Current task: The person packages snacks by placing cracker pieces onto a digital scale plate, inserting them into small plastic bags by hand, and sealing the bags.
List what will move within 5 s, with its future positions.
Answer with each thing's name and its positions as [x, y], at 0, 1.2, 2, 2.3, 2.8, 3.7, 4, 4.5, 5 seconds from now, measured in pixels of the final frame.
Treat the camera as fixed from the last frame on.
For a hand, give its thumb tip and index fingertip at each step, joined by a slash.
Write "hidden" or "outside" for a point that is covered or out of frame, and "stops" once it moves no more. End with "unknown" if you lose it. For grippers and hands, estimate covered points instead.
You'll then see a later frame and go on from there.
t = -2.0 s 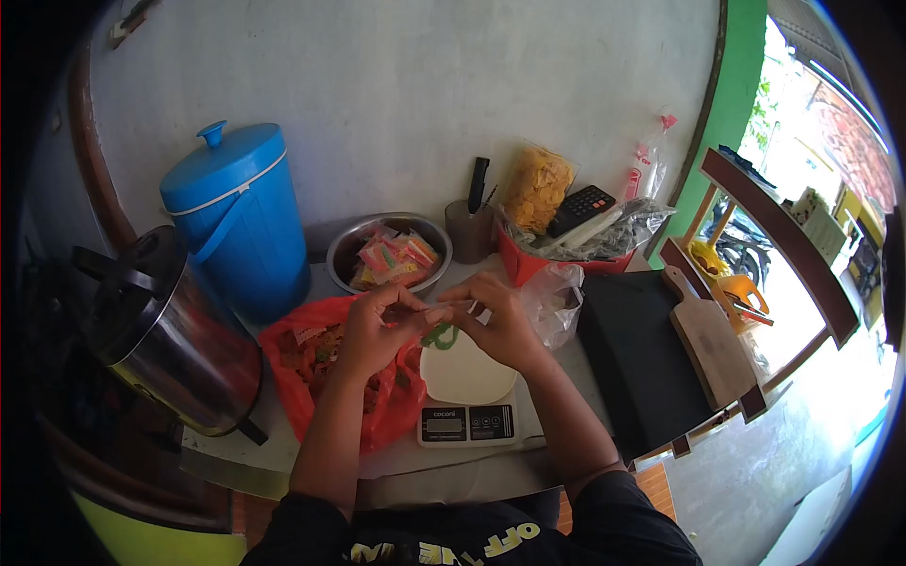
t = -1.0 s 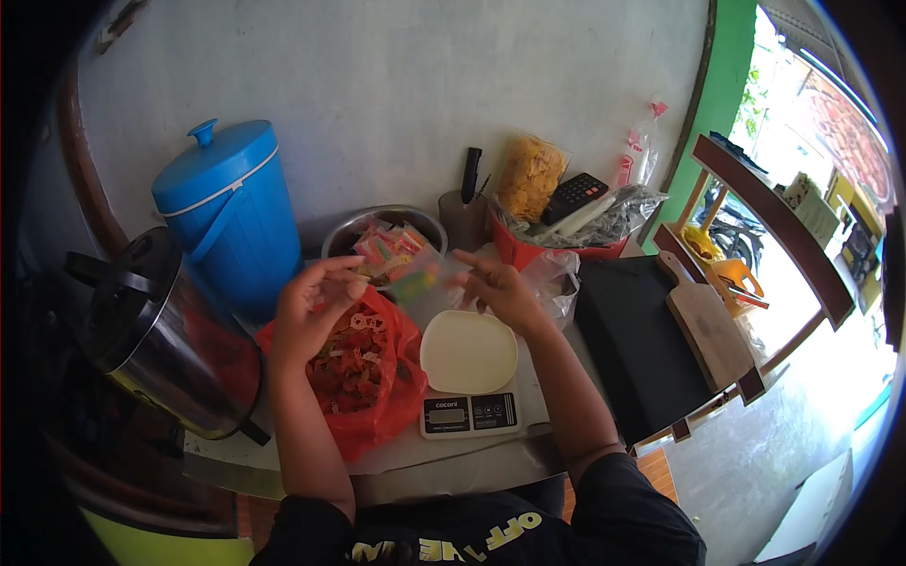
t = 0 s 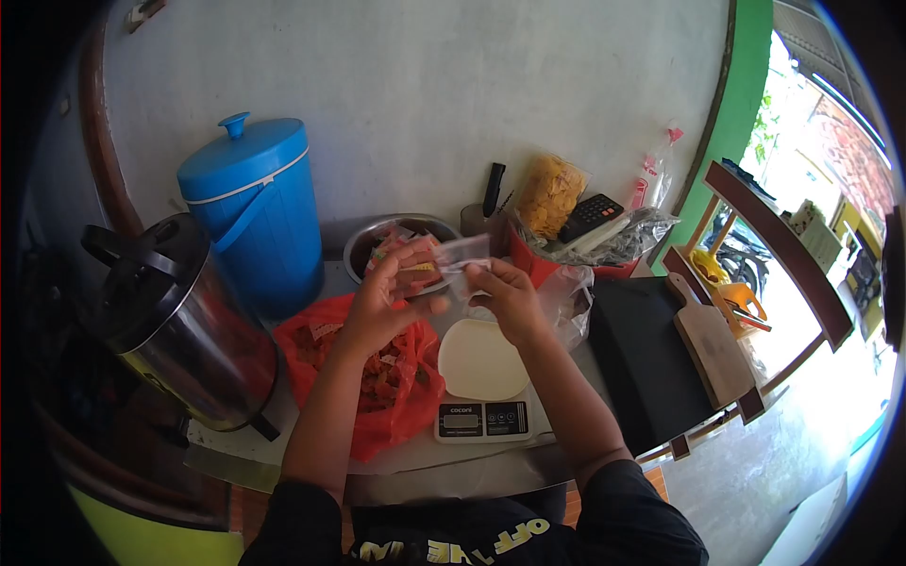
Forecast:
small clear zip bag: [450, 263] [319, 276] [313, 280] [312, 278] [310, 277] [309, 282] [342, 305] [355, 300] [360, 297]
white ridged cracker stick: hidden hidden hidden hidden hidden [340, 296] [346, 290] [355, 287] [358, 288]
left hand: [438, 284]/[433, 252] [302, 264]/[282, 261] [293, 266]/[275, 261] [290, 266]/[272, 263] [290, 267]/[272, 263] [281, 264]/[288, 258] [331, 276]/[330, 279] [347, 266]/[341, 269] [351, 270]/[345, 276]
right hand: [473, 272]/[464, 272] [383, 348]/[377, 334] [405, 349]/[400, 337] [377, 427]/[358, 409] [371, 424]/[364, 394] [350, 300]/[348, 294] [357, 297]/[358, 287] [358, 274]/[366, 271] [363, 275]/[368, 271]

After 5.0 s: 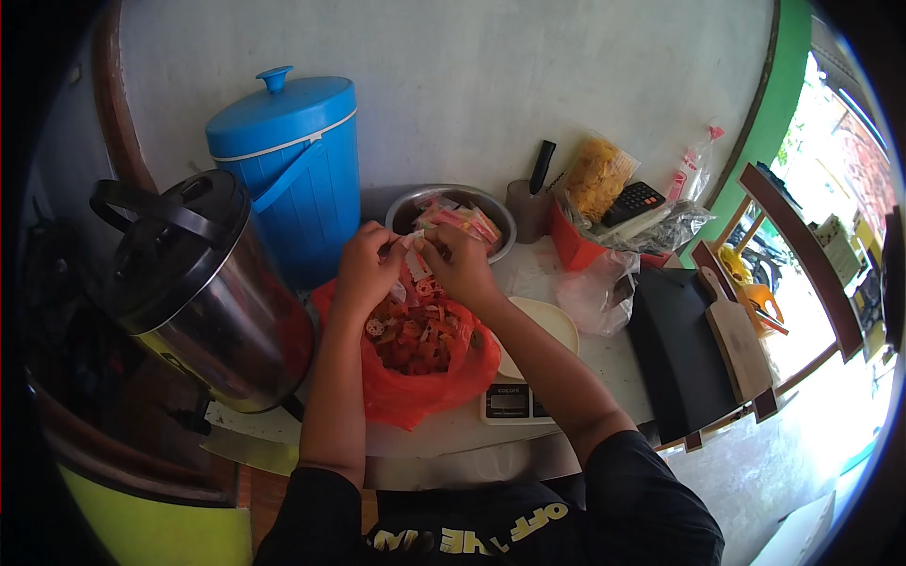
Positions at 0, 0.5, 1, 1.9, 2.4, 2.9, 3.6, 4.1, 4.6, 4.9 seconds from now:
small clear zip bag: [405, 269] [406, 268] [380, 255] [350, 233] [360, 236] [367, 242] [488, 280] [512, 295] [461, 270] [467, 273]
red plastic bag of crackers: [415, 344] [415, 344] [415, 344] [395, 299] [401, 341] [401, 339] [423, 337] stops
white ridged cracker stick: [415, 259] [416, 249] [534, 317] [534, 325] stops
white cracker stick: [423, 255] [426, 244] [540, 311] stops
orange ridged cracker stick: hidden hidden hidden hidden hidden hidden [547, 263] [545, 274] [527, 334] [527, 334]
left hand: [409, 239]/[399, 245] [410, 241]/[404, 245] [374, 220]/[371, 204] [357, 221]/[345, 200] [367, 225]/[359, 205] [371, 228]/[359, 217] [501, 276]/[489, 258] [528, 288]/[516, 268] [475, 250]/[456, 238] [485, 257]/[466, 241]
right hand: [422, 246]/[426, 242] [421, 255]/[421, 243] [541, 322]/[536, 308] [406, 316]/[396, 290] [399, 408]/[393, 392] [383, 340]/[377, 324] [576, 263]/[573, 251] [589, 270]/[588, 258] [591, 283]/[588, 273] [567, 300]/[565, 292]

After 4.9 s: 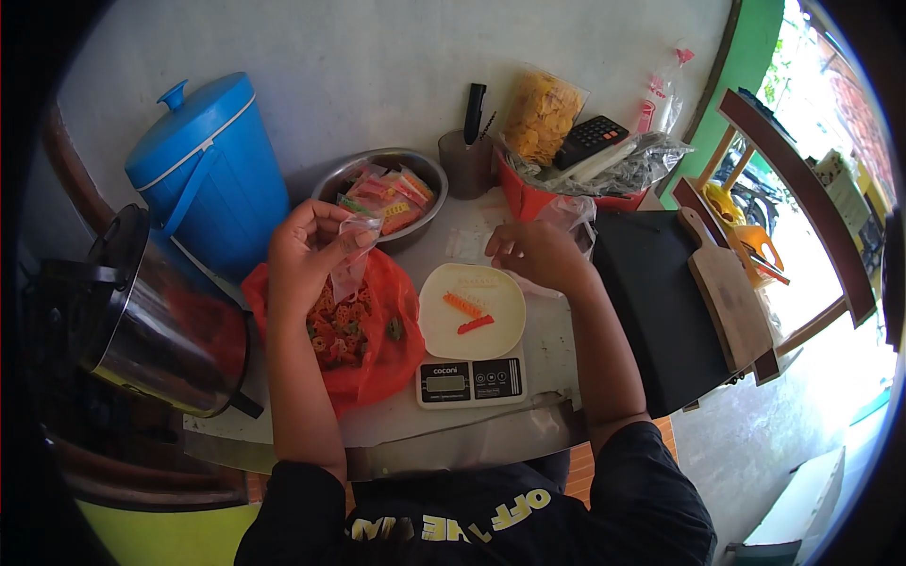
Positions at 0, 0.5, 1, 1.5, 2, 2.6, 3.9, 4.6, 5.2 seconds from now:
small clear zip bag: [351, 256] [402, 267] [419, 278] [426, 273] [384, 229] [406, 252] [396, 247] [420, 260] [419, 270]
white ridged cracker stick: [467, 302] [467, 302] [467, 302] [467, 302] [467, 302] [467, 302] [471, 300] [492, 216] [453, 236]
white cracker stick: [477, 284] [476, 270] [451, 261] [456, 272] hidden hidden hidden hidden hidden
orange ridged cracker stick: [463, 304] [463, 304] [463, 304] [463, 304] [463, 304] [494, 220] [390, 256] [413, 274] [419, 281]
left hand: [366, 234]/[348, 219] [423, 260]/[404, 242] [436, 270]/[422, 251] [439, 256]/[437, 250] [383, 223]/[371, 209] [410, 243]/[391, 222] [389, 225]/[386, 213] [425, 249]/[413, 222] [431, 254]/[425, 227]
right hand: [500, 264]/[497, 254] [486, 277]/[479, 263] [479, 262]/[465, 244] [483, 267]/[483, 255] [472, 288]/[471, 267] [495, 225]/[493, 197] [470, 302]/[465, 285] [507, 217]/[513, 189] [468, 244]/[482, 222]

